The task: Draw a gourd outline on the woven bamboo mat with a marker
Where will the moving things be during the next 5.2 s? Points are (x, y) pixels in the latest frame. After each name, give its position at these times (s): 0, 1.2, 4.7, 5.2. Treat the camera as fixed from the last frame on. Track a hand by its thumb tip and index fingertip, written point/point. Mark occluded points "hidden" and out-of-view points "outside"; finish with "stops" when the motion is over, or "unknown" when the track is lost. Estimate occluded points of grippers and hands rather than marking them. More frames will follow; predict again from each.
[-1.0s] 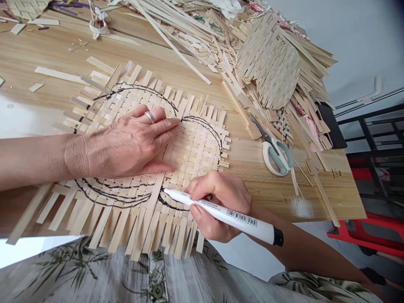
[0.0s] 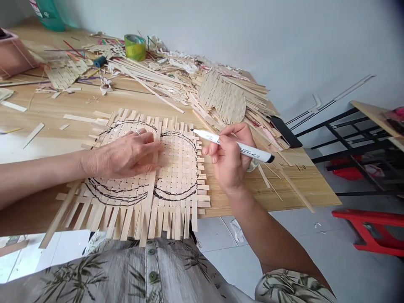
white marker with black end: (234, 146) (244, 145) (218, 142) (213, 145)
woven bamboo mat with gourd outline: (140, 168) (142, 191) (139, 189) (139, 189)
long flat bamboo strip: (151, 182) (137, 186) (58, 131) (58, 131)
left hand: (159, 158)/(162, 155) (137, 177)/(146, 157) unknown
right hand: (219, 134)/(222, 138) (230, 133)/(232, 136) (204, 136)/(203, 138) (199, 139)/(198, 140)

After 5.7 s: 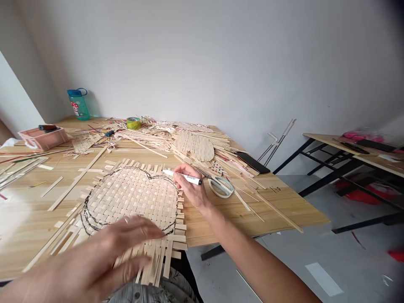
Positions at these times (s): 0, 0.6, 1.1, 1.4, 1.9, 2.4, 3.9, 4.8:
white marker with black end: (182, 177) (185, 173) (181, 155) (181, 160) (178, 164) (182, 165) (179, 169) (174, 176)
woven bamboo mat with gourd outline: (129, 206) (133, 205) (126, 191) (127, 191) (131, 197) (129, 190) (129, 194) (128, 194)
left hand: (138, 266)/(163, 236) (130, 205)/(145, 192) (121, 176)/(132, 168) (108, 162)/(112, 154) (106, 166)/(106, 161) (118, 150)/(117, 150) (119, 149)/(120, 149) (120, 151)/(120, 149)
right hand: (175, 173)/(175, 176) (177, 170)/(179, 172) (173, 153)/(174, 151) (174, 158)/(172, 157) (172, 164)/(169, 161) (173, 162)/(172, 164) (171, 165)/(171, 165) (166, 178)/(166, 174)

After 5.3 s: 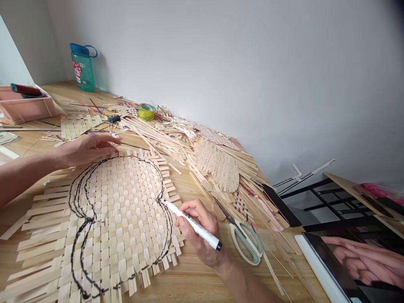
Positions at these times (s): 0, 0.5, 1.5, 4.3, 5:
white marker with black end: (192, 225) (192, 226) (191, 225) (198, 206) (197, 200)
woven bamboo mat with gourd outline: (117, 219) (119, 220) (118, 219) hidden (117, 229)

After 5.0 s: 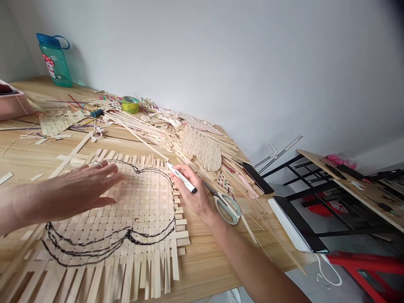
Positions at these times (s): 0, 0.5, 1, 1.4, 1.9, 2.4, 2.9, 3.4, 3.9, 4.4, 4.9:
white marker with black end: (182, 178) (182, 177) (165, 180) (165, 186) stops
woven bamboo mat with gourd outline: (112, 212) (119, 226) (124, 216) (128, 212) (128, 215) (127, 213) (128, 213) (128, 213) (128, 214) (128, 211) (129, 211)
left hand: (113, 196)/(122, 180) (131, 210)/(140, 197) (134, 212)/(145, 196) (138, 211)/(146, 196) (135, 214)/(145, 198) (134, 211)/(146, 197) (135, 212)/(146, 197) stops
right hand: (172, 177)/(172, 172) (172, 176)/(171, 173) (153, 181)/(157, 181) (154, 187)/(158, 184) stops

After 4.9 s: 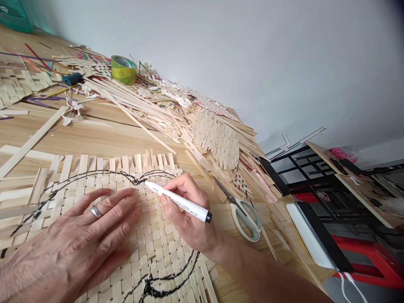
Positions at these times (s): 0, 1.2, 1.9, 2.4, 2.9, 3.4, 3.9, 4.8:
white marker with black end: (178, 200) (185, 198) (190, 196) (187, 198) (193, 198) (189, 198) (185, 200) (205, 185)
woven bamboo mat with gourd outline: (117, 242) (118, 242) (118, 240) (118, 238) (119, 237) (118, 237) (116, 238) (112, 254)
left hand: (129, 247)/(147, 216) (126, 246)/(146, 211) (124, 250)/(143, 213) (126, 248)/(146, 213) (125, 246)/(147, 212) (122, 243)/(147, 213) (116, 244)/(141, 212) (127, 244)/(148, 216)
right hand: (160, 200)/(166, 197) (168, 194)/(173, 194) (173, 193)/(179, 194) (171, 194)/(177, 195) (177, 193)/(183, 194) (174, 193)/(180, 196) (169, 194)/(175, 196) (187, 179)/(192, 181)

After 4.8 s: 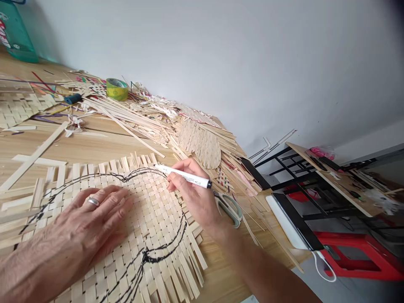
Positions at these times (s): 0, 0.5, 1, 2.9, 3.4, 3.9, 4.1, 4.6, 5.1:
white marker with black end: (183, 176) (170, 194) (172, 195) (156, 164) (143, 178) (141, 180) (141, 180) (143, 177) (144, 177)
woven bamboo mat with gourd outline: (110, 236) (98, 246) (103, 238) hidden hidden (127, 224) stops
left hand: (123, 228)/(140, 207) (97, 188)/(108, 169) (86, 165)/(81, 165) unknown
right hand: (169, 172)/(174, 174) (158, 194)/(163, 192) (160, 196)/(165, 193) (144, 165)/(150, 164) (129, 179)/(138, 179) (127, 182)/(136, 181) (127, 181)/(136, 180) (129, 178)/(137, 178) (130, 178)/(139, 178)

